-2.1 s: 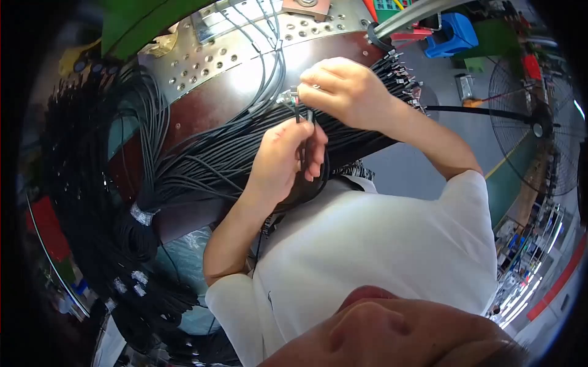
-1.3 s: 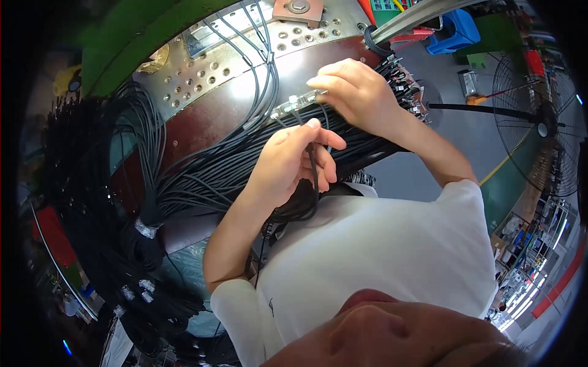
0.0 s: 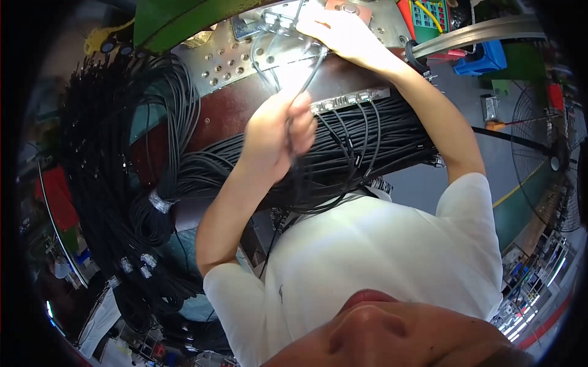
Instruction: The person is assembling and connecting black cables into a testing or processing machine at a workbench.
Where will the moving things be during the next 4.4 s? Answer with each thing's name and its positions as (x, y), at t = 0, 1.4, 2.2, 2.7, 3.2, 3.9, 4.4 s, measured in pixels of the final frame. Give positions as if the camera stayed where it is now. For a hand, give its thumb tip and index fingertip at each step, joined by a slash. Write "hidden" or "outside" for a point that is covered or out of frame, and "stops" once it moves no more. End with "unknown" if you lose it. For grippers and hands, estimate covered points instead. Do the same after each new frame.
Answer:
slotted metal jig bar: (289, 28) (317, 56) stops
small bunch of black cables: (356, 147) (309, 78) (308, 80) (309, 87) stops
large bundle of black cables: (322, 147) (322, 147) (322, 147) (322, 147) (322, 147) (318, 147) (324, 131)
left hand: (295, 85)/(295, 115) (269, 19)/(270, 13) (266, 19)/(251, 9) (263, 214)/(257, 208) (264, 193)/(258, 183) (243, 198)/(231, 173) (226, 151)/(222, 140)
right hand: (316, 33)/(300, 23) (325, 17)/(314, 9) (343, 18)/(340, 4) (424, 158)/(431, 142) (408, 158)/(414, 142) (455, 129)/(458, 110) (422, 124)/(421, 86)

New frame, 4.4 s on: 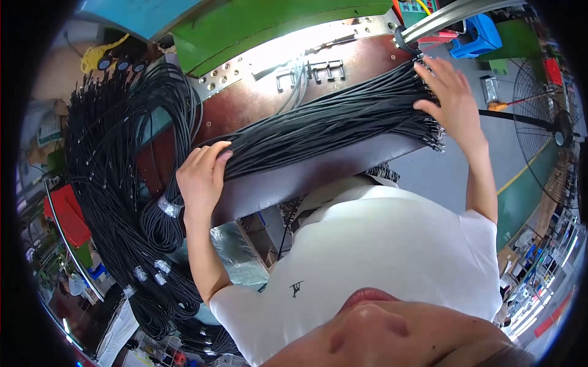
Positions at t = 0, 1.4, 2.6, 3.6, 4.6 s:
slotted metal jig bar: (305, 53) (314, 57) (334, 84) (350, 81) (357, 78)
small bunch of black cables: hidden (358, 119) (315, 136) (332, 124) (362, 131)
large bundle of black cables: (322, 124) (324, 136) stops
left hand: (228, 153)/(224, 143) (361, 123)/(375, 118) (319, 133)/(337, 128) (323, 118)/(341, 118) (363, 128)/(368, 144)
right hand: (419, 107)/(412, 69) (328, 64)/(321, 51) (347, 86)/(341, 78) (348, 91)/(344, 83) (378, 80)/(370, 69)

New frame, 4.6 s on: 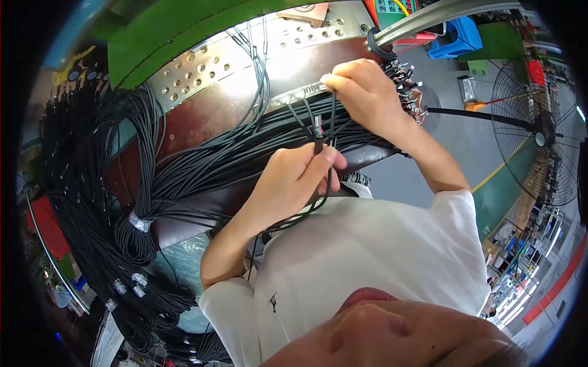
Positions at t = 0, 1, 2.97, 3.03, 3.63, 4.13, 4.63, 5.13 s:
slotted metal jig bar: hidden hidden (261, 48) (247, 61) (209, 59) (247, 69) stops
slotted metal jig bar: (314, 91) (324, 83) (295, 101) (295, 101) (295, 101) (297, 107) hidden hidden
small bunch of black cables: (260, 83) (260, 83) (248, 98) (235, 111) (221, 142) hidden hidden hidden
small bunch of black cables: (322, 147) (330, 136) (324, 143) (324, 143) (324, 143) (329, 147) (261, 94) (264, 94)
black plastic comb-shaped runner: hidden hidden hidden (250, 59) (216, 62) (253, 72) stops
left hand: (323, 142)/(331, 157) (296, 128)/(306, 140) (237, 70)/(260, 91) (238, 85)/(249, 116) (220, 138)/(231, 180) (99, 166)/(118, 155) (233, 14)/(242, 24) (210, 29)/(215, 15)
right hand: (344, 87)/(335, 76) (348, 87)/(348, 82) (282, 12)/(284, 8) (288, 9)/(289, 10) (233, 67)/(231, 56) (309, 96)/(301, 81) (251, 10)/(245, 8) (262, 11)/(258, 12)

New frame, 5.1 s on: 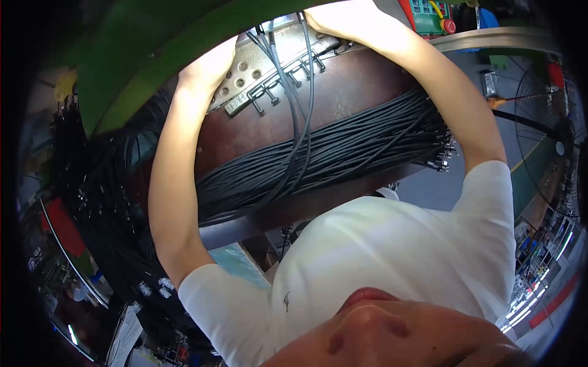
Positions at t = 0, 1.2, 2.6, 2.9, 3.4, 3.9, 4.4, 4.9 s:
slotted metal jig bar: (280, 76) (280, 76) (280, 76) (280, 76) (280, 76) (280, 76) (280, 76) (309, 83)
small bunch of black cables: hidden hidden hidden hidden hidden hidden (405, 118) (347, 147)
large bundle of black cables: (322, 156) (322, 156) (322, 156) (322, 156) (331, 137) (323, 129) (289, 144) (289, 144)
black plastic comb-shaped runner: (287, 81) (287, 81) (292, 87) (360, 82) (472, 94) hidden hidden hidden
left hand: (235, 28)/(239, 12) (263, 215)/(258, 207) (259, 121)/(248, 113) (228, 96)/(219, 81) (275, 172)/(270, 153) (275, 164)/(271, 156) (432, 110)/(419, 125) (351, 156)/(368, 148)
right hand: (295, 9)/(289, 9) (408, 161)/(405, 147) (321, 81)/(305, 47) (321, 56)/(322, 48) (471, 115)/(477, 103) (402, 160)/(393, 157) (372, 177)/(363, 164) (321, 84)/(313, 70)

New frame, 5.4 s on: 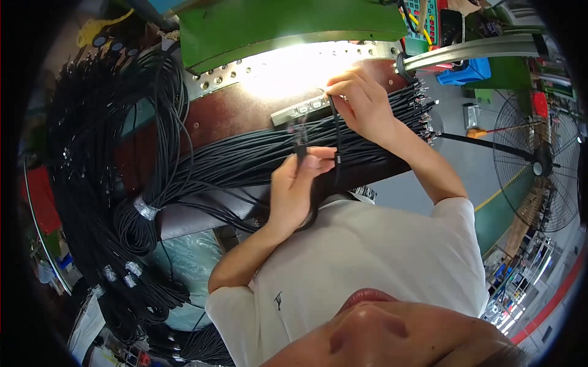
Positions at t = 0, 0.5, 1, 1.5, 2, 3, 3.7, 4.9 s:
slotted metal jig bar: (317, 104) (322, 102) (322, 102) (325, 102) (341, 96) (325, 103) (325, 103) hidden
small bunch of black cables: hidden hidden hidden hidden hidden (304, 51) (69, 163) hidden
small bunch of black cables: (311, 156) (304, 152) (316, 145) (335, 140) (347, 146) (346, 143) (346, 143) (297, 90)
black plastic comb-shaped runner: hidden hidden hidden hidden hidden hidden (290, 60) (307, 75)
left hand: (313, 148)/(328, 147) (296, 137)/(316, 142) (306, 135)/(329, 147) (328, 133)/(345, 159) (323, 95)/(304, 87) (306, 19)/(320, 28) (69, 142)/(75, 151) (253, 21)/(254, 15)
right hand: (331, 101)/(329, 93) (325, 121)/(316, 111) (330, 107)/(327, 102) (351, 97)/(349, 92) (359, 99)/(358, 92) (350, 23)/(337, 9) (317, 64)/(306, 46) (306, 19)/(305, 13)

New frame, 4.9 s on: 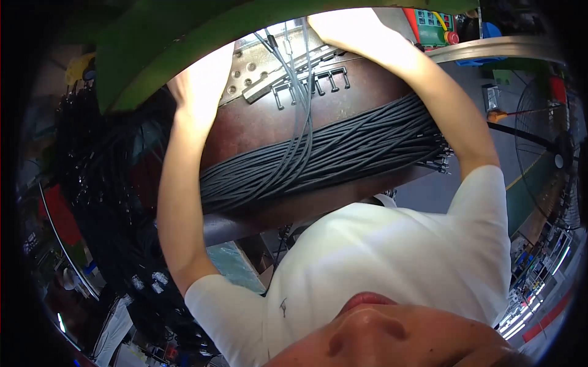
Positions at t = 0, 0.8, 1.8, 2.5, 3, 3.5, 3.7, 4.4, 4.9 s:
slotted metal jig bar: (296, 70) (296, 70) (296, 70) (296, 70) (296, 70) (303, 64) (310, 77) (355, 117) (351, 115)
small bunch of black cables: (300, 101) (300, 103) (266, 144) stops
small bunch of black cables: hidden hidden hidden hidden hidden hidden (405, 151) (342, 151) (314, 171)
black plastic comb-shaped runner: (312, 83) (312, 83) (312, 83) (312, 83) (465, 103) hidden hidden hidden hidden
left hand: (240, 29)/(241, 21) (247, 29)/(229, 18) (261, 213)/(254, 205) (350, 233)/(353, 195) (278, 187)/(273, 163) (272, 189)/(271, 179) (397, 163)/(378, 159) (354, 159)/(365, 151) (326, 180)/(340, 176)
right hand: (301, 16)/(300, 8) (309, 18)/(316, 17) (406, 161)/(404, 148) (378, 138)/(374, 123) (461, 92)/(460, 78) (322, 65)/(310, 54) (323, 71)/(311, 57) (360, 153)/(352, 142) (342, 121)/(341, 113)

